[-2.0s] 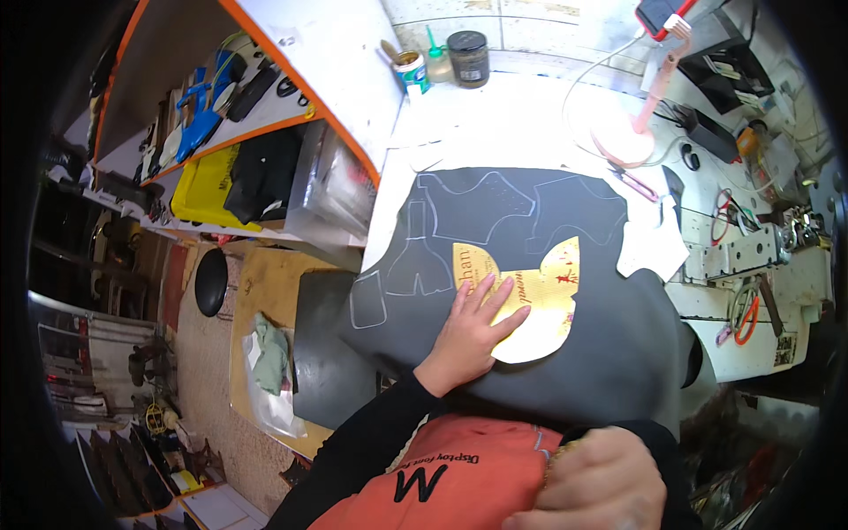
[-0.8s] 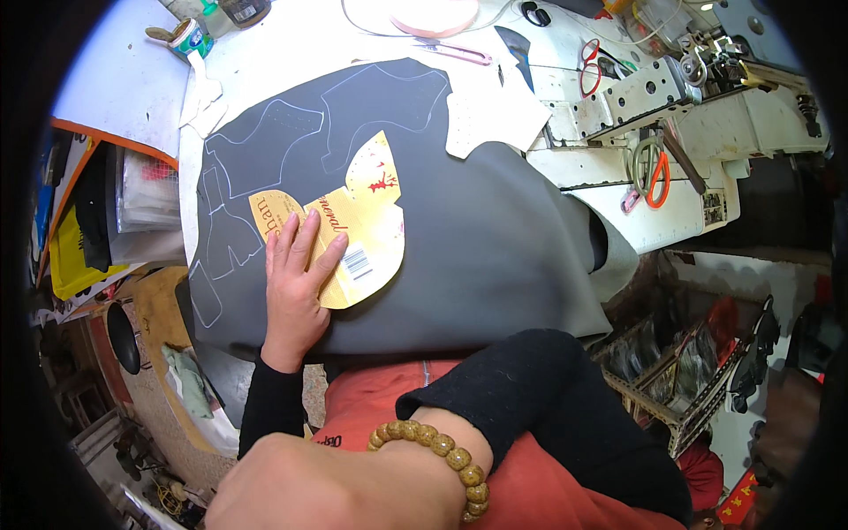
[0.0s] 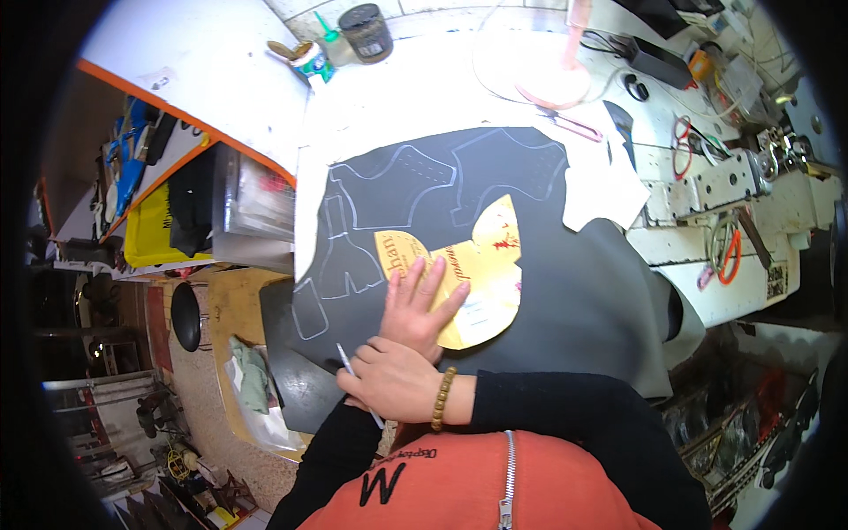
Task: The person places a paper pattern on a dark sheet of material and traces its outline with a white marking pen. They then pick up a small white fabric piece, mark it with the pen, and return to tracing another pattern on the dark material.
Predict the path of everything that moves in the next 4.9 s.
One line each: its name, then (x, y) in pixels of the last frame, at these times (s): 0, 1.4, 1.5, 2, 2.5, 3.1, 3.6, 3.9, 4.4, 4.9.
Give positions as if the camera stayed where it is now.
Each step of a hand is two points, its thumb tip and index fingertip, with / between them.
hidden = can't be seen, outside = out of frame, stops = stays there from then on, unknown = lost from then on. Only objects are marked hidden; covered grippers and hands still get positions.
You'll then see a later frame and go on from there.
white marking pen: (360, 386) (360, 374) (367, 382) (388, 377) (383, 381) (377, 384) (376, 385) (374, 385) (372, 385) (399, 365)
left hand: (446, 317)/(465, 285) (444, 321)/(464, 285) (448, 323)/(467, 285) (480, 319)/(476, 266) (464, 316)/(478, 277) (459, 318)/(474, 281) (456, 319)/(472, 281) (454, 319)/(472, 282) (445, 323)/(468, 284) (452, 324)/(462, 282)
right hand: (353, 399)/(356, 379) (356, 393)/(360, 379) (358, 396)/(361, 378) (378, 387)/(361, 367) (373, 393)/(359, 370) (364, 394)/(357, 372) (365, 396)/(359, 374) (362, 395)/(359, 376) (362, 396)/(360, 377) (386, 376)/(374, 347)

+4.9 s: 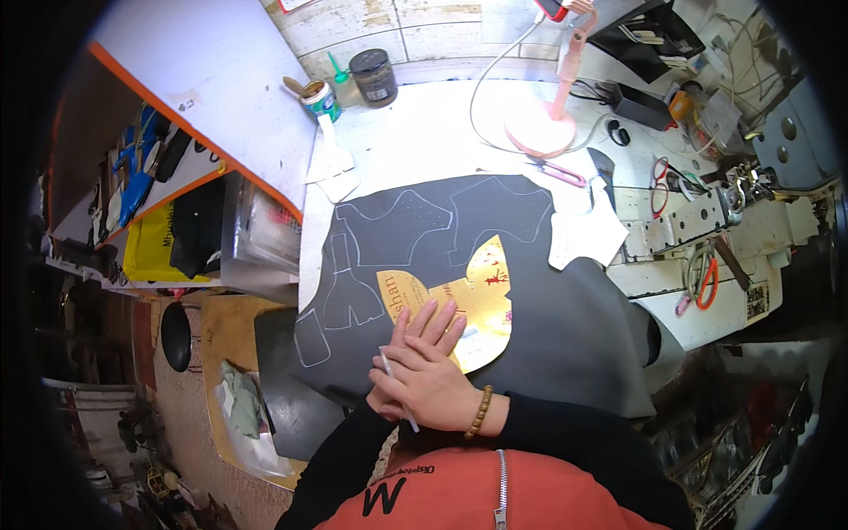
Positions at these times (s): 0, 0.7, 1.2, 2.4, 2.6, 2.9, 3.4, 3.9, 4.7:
white marking pen: (399, 391) (399, 392) (400, 395) (568, 518) (566, 518) (530, 522) (474, 523) (601, 258) (584, 287)
white shoe-upper pattern piece: (587, 233) (587, 233) (587, 233) (587, 233) (587, 233) (587, 233) (587, 233) (587, 233) (577, 255)
left hand: (446, 355)/(455, 317) (454, 354)/(465, 316) (461, 358)/(474, 320) (435, 355)/(468, 332) (433, 355)/(467, 332) (430, 354)/(467, 331) (430, 354)/(464, 332) (431, 356)/(462, 334) (436, 345)/(462, 322)
right hand: (386, 401)/(375, 374) (388, 400)/(374, 377) (388, 402)/(375, 380) outside outside unknown

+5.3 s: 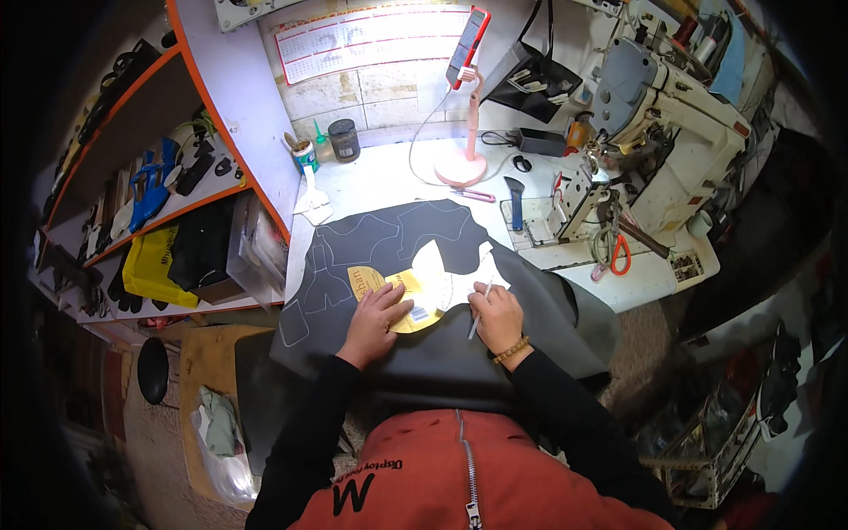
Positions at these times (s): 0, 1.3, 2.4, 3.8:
white marking pen: (480, 310) (478, 310) (480, 319) (509, 288)
left hand: (392, 325)/(410, 302) (419, 339)/(411, 298) (241, 334)/(199, 288) (477, 264)/(481, 224)
right hand: (474, 304)/(474, 300) (472, 300)/(473, 297) (471, 316)/(473, 301) (489, 296)/(501, 270)

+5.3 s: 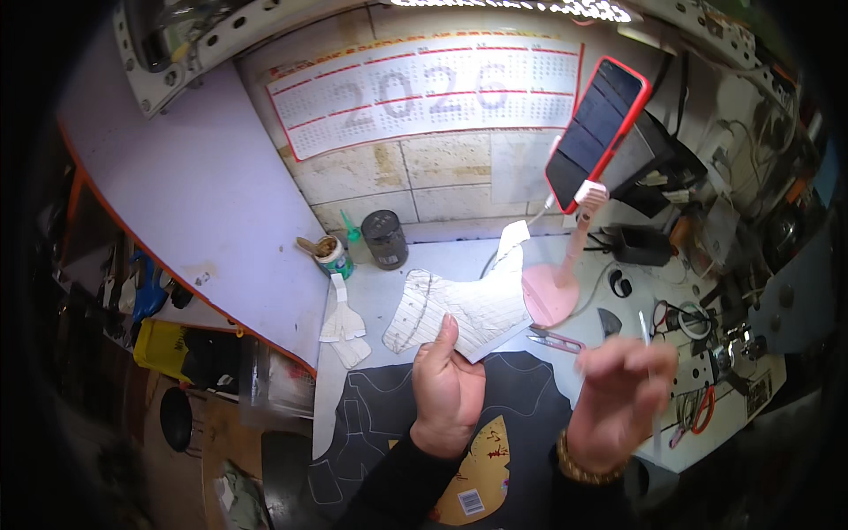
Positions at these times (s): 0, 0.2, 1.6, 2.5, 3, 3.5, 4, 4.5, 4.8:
white marking pen: (651, 371) (599, 475) hidden hidden hidden hidden hidden (621, 446) (589, 334)
white shoe-upper pattern piece: (464, 307) (474, 313) (489, 320) (496, 322) stops
left hand: (443, 318)/(458, 295) (450, 324)/(462, 299) (465, 331)/(480, 305) (474, 334)/(493, 309) (474, 333)/(493, 311) (476, 333)/(493, 310) (477, 335)/(494, 311) (476, 331)/(492, 310) (470, 329)/(493, 311)
right hand: (634, 379)/(617, 350) outside/(527, 521) outside outside outside outside outside (543, 484)/(553, 458) (558, 299)/(566, 280)

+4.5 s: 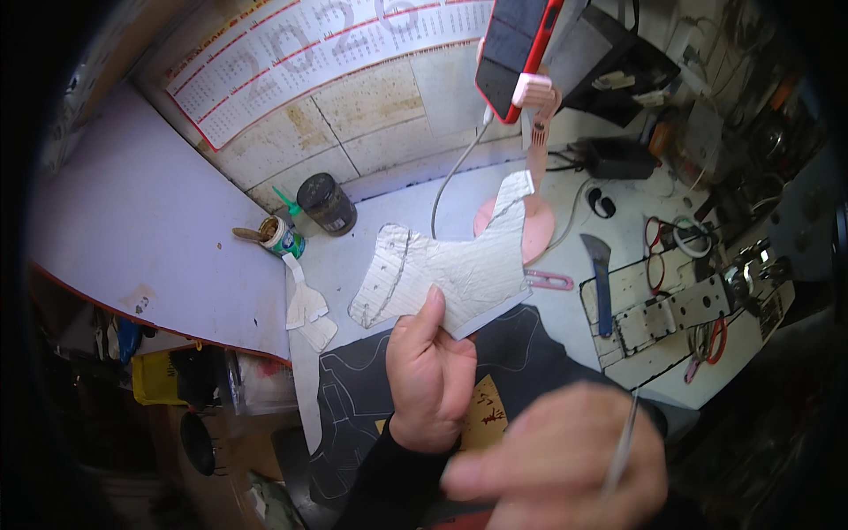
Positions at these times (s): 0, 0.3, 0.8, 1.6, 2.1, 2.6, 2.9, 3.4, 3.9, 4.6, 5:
white marking pen: (620, 450) (567, 272) (547, 286) (564, 285) (553, 276) (549, 273) (549, 272) (548, 270) (579, 431) hidden hidden
white shoe-upper pattern piece: (450, 274) (449, 273) (445, 285) (438, 288) (440, 289) (434, 290) (434, 289) (435, 290) (435, 287) (439, 292) (444, 288)
left hand: (426, 290)/(444, 260) (418, 289)/(444, 261) (438, 287)/(450, 241) (447, 300)/(451, 237) (440, 295)/(449, 240) (432, 294)/(442, 243) (429, 294)/(439, 242) (430, 294)/(440, 243) (426, 285)/(435, 238) (415, 277)/(420, 226) unknown
right hand: (511, 504)/(511, 484) (518, 233)/(526, 207) (512, 238)/(497, 238) (523, 267)/(511, 245) (534, 260)/(514, 239) (528, 260)/(518, 240) (526, 261)/(519, 246) (531, 260)/(517, 246) (617, 489)/(555, 435) outside outside

